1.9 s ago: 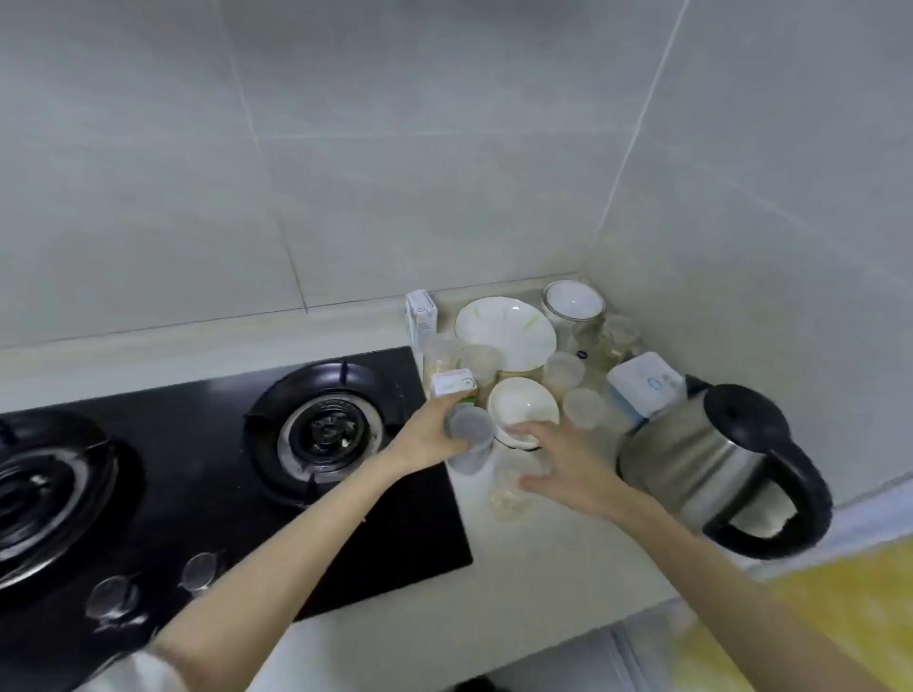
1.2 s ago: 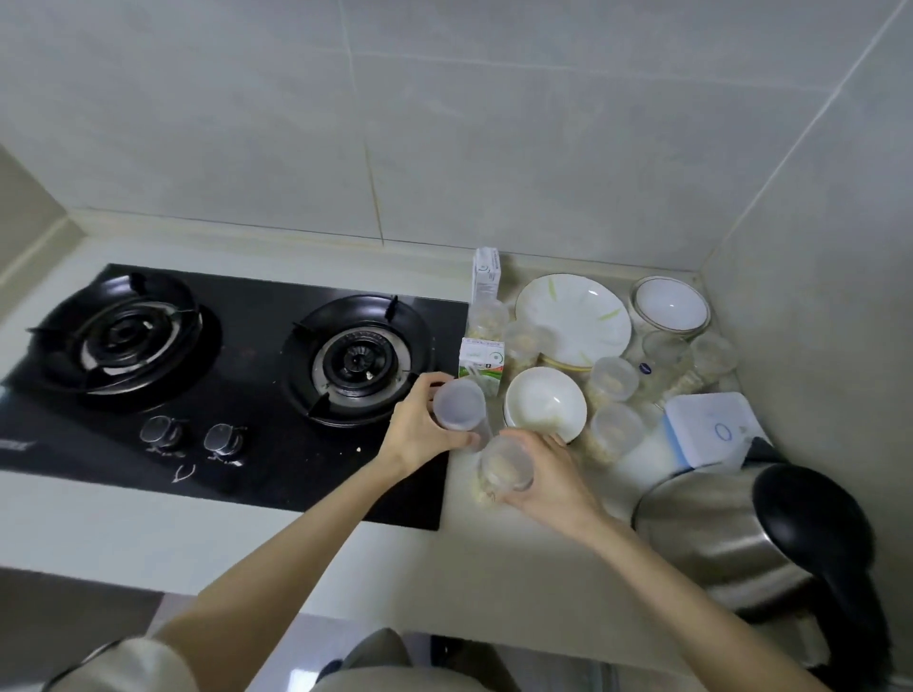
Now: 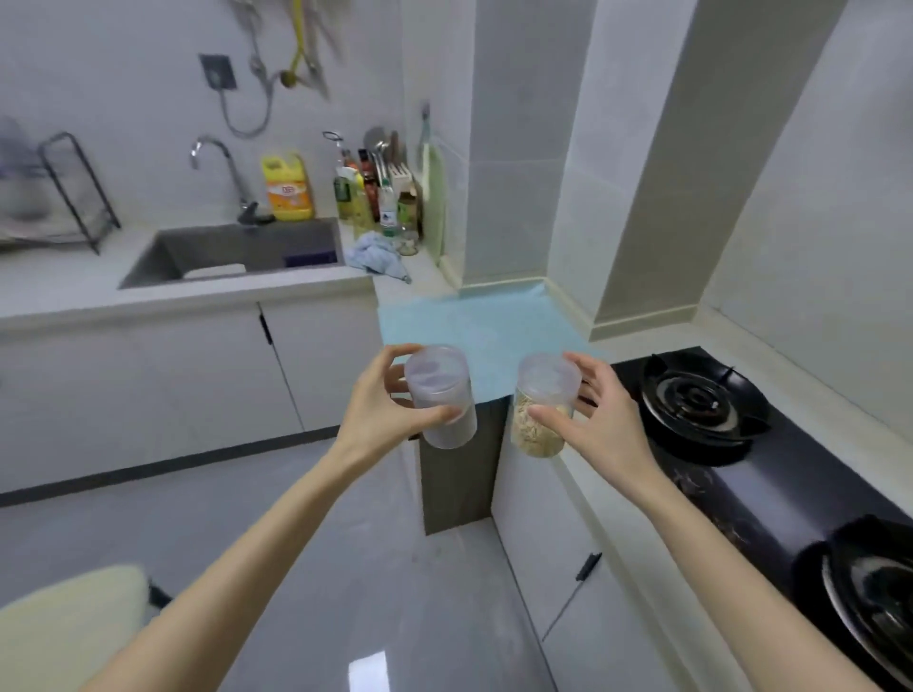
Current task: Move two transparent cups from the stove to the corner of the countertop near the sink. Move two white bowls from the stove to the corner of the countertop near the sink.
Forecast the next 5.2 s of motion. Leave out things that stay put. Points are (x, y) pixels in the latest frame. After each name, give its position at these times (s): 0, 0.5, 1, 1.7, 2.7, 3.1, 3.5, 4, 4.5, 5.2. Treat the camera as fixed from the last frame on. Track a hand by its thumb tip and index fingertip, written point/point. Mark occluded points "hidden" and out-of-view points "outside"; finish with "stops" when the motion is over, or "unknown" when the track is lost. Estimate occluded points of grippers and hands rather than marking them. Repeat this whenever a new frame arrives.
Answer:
translucent lidded cup with dark grey contents: (441, 397) (115, 308) (2, 230) outside outside outside outside outside outside hidden
transparent lidded cup with cereal: (544, 405) (261, 320) (120, 251) outside outside outside outside outside outside hidden
left hand: (458, 413)/(429, 352) (174, 333)/(130, 292) (40, 253)/outside outside outside outside outside outside outside (122, 203)/(140, 197)
right hand: (529, 413)/(561, 357) (235, 320)/(254, 271) (91, 240)/(94, 205) outside outside outside outside outside outside (143, 223)/(158, 216)

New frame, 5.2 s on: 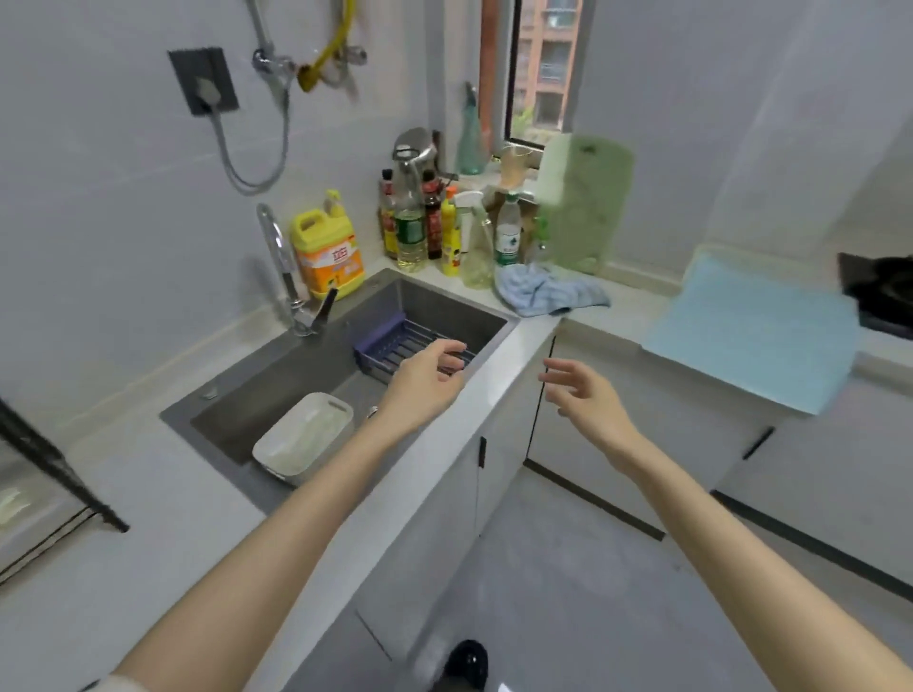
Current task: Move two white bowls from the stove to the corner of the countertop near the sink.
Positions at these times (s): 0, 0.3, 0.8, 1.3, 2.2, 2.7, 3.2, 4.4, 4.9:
left hand: (463, 369)/(465, 344) (625, 307)/(631, 287) (864, 269)/(876, 259) outside outside outside outside outside outside
right hand: (547, 383)/(541, 359) (703, 342)/(700, 321) outside outside outside outside outside outside outside

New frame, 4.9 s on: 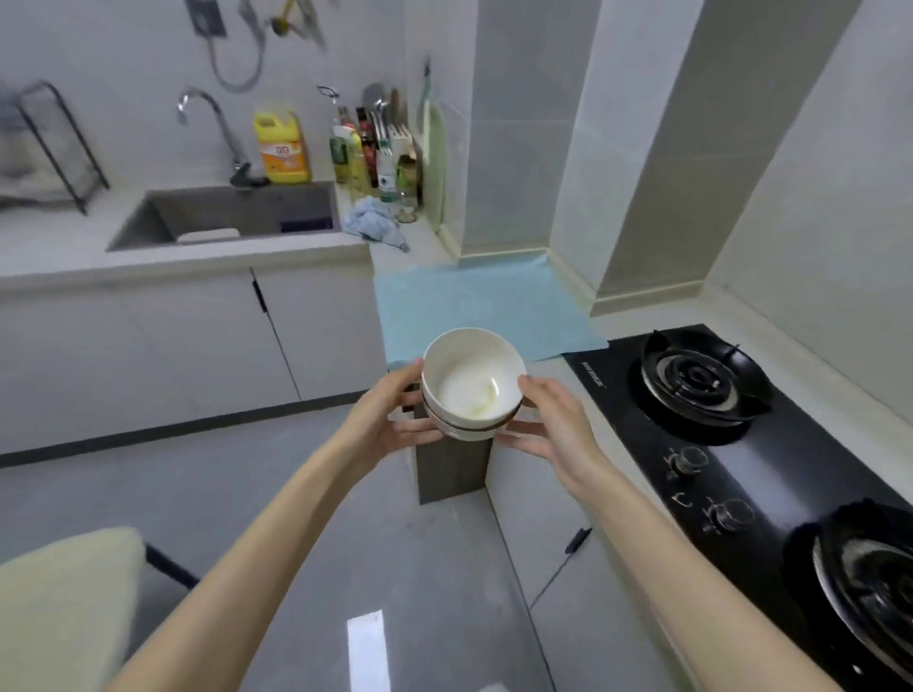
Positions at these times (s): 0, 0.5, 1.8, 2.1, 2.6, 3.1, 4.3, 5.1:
stack of two white bowls: (472, 381) (184, 309) outside outside outside outside outside outside
left hand: (424, 362)/(433, 369) (126, 300)/(151, 313) outside outside outside outside outside outside
right hand: (519, 381)/(511, 385) (227, 294)/(227, 304) outside outside outside outside outside outside

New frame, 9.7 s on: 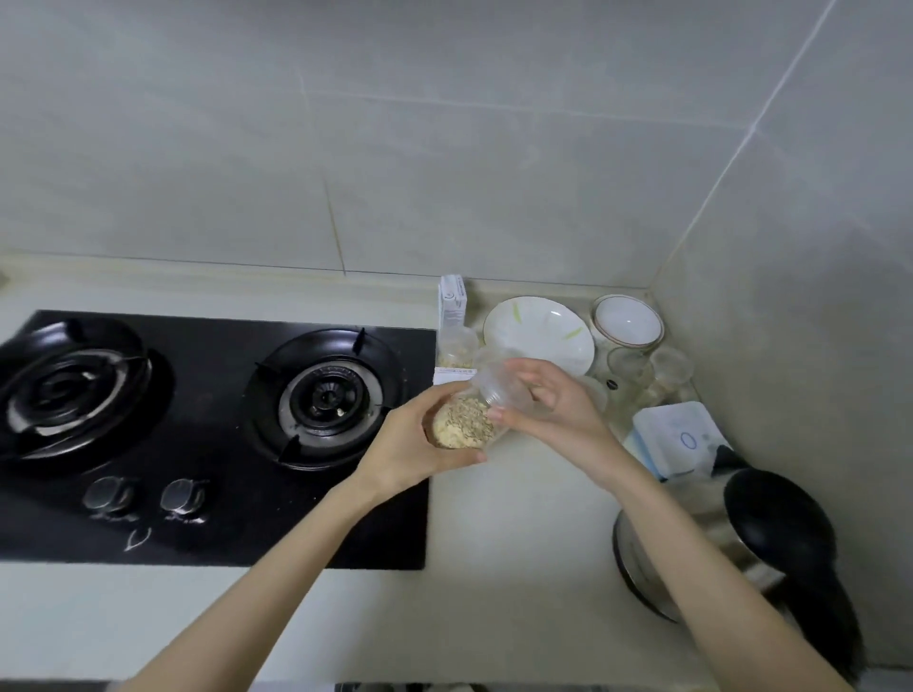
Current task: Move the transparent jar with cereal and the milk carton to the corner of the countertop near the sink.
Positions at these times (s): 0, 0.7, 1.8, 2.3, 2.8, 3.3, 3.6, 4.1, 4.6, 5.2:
transparent lidded jar with cereal: (478, 410) (312, 415) outside hidden hidden hidden hidden hidden hidden hidden
white and green milk carton: (454, 378) (448, 392) (205, 445) outside hidden hidden hidden hidden hidden hidden
left hand: (485, 463)/(472, 391) (330, 451)/(293, 402) outside unknown
right hand: (488, 415)/(500, 367) (451, 398)/(455, 364) (173, 437)/(182, 389) outside unknown

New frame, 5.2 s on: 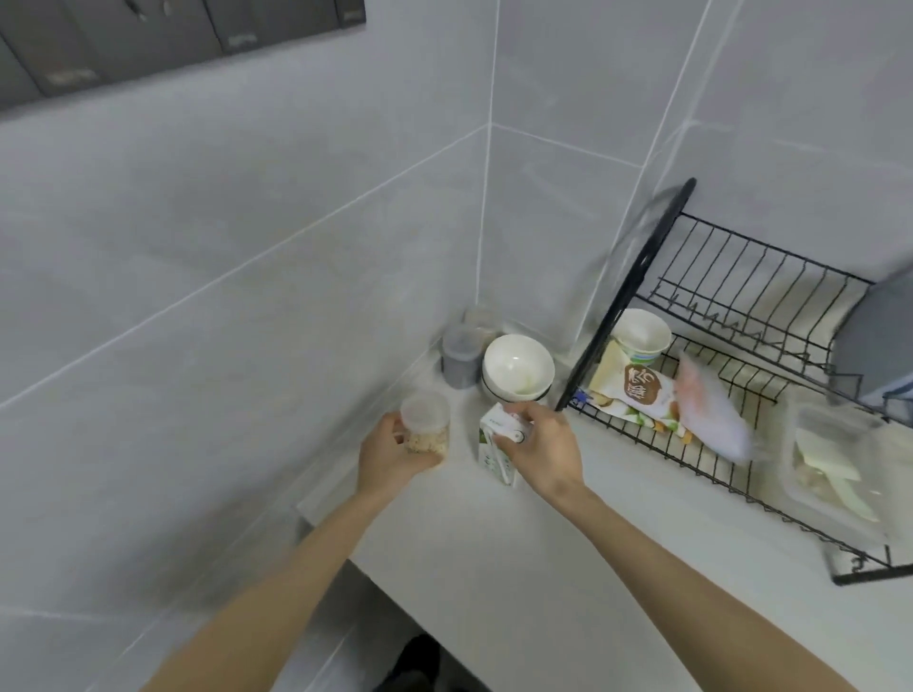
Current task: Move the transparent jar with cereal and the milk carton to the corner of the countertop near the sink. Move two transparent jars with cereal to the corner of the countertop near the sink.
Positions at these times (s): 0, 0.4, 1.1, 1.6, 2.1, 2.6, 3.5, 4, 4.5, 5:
transparent lidded jar with cereal: (425, 427) (432, 383) (437, 375) (431, 391) hidden hidden hidden hidden hidden hidden
white and green milk carton: (501, 442) (476, 402) (471, 403) (471, 403) hidden hidden hidden hidden hidden hidden
left hand: (443, 457)/(412, 422) (448, 413)/(431, 384) (436, 398)/(431, 362) (567, 413)/(589, 385) outside unknown
right hand: (495, 439)/(505, 409) (473, 408)/(482, 386) (509, 404)/(510, 374) (692, 510)/(700, 468) outside unknown

